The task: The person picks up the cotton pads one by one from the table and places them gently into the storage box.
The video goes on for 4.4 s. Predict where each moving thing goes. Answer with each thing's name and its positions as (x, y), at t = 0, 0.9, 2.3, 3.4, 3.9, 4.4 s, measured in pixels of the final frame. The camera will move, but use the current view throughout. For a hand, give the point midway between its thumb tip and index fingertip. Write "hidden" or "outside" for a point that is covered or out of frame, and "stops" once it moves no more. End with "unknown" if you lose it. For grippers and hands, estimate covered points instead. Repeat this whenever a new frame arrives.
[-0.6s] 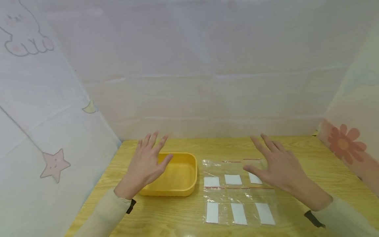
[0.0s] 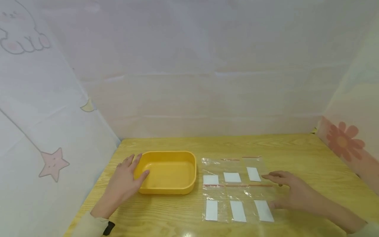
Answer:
cotton pad in clear zip bag: (262, 205) (262, 205) (266, 205) (267, 201) (251, 181) (205, 164)
left hand: (148, 163) (141, 175) stops
right hand: (270, 191) (274, 209) (278, 211) (276, 205) (258, 180) (212, 162)

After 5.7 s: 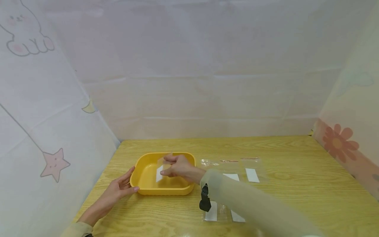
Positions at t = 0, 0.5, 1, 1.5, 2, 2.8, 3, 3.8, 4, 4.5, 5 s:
cotton pad in clear zip bag: (163, 169) (163, 174) (164, 178) stops
right hand: (165, 166) (166, 172) (172, 176) (172, 171) (225, 163) (264, 175) (262, 174) stops

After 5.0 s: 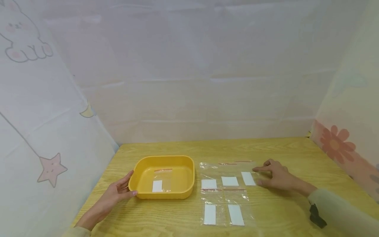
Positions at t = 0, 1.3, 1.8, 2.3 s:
cotton pad in clear zip bag: (248, 174) (252, 175) (251, 170) (235, 155)
right hand: (259, 177) (261, 177) (257, 168) (242, 153)

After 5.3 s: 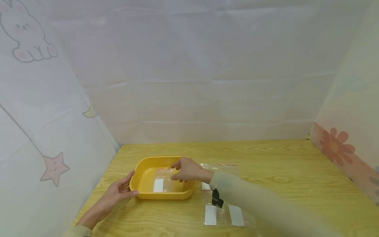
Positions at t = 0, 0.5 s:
right hand: (174, 174) (223, 164)

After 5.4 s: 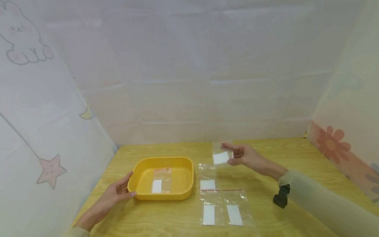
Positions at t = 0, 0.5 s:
cotton pad in clear zip bag: (222, 153) (202, 149)
right hand: (229, 153) (207, 149)

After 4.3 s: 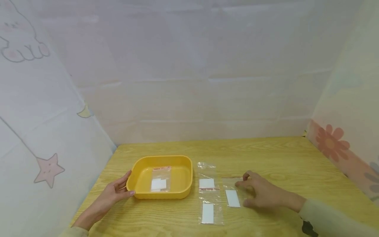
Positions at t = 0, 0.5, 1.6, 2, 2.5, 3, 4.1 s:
cotton pad in clear zip bag: (235, 194) (235, 192) (235, 188) (237, 188) (237, 185) (227, 164) (176, 160)
right hand: (243, 196) (242, 194) (245, 191) (243, 190) (243, 183) (234, 164) (181, 159)

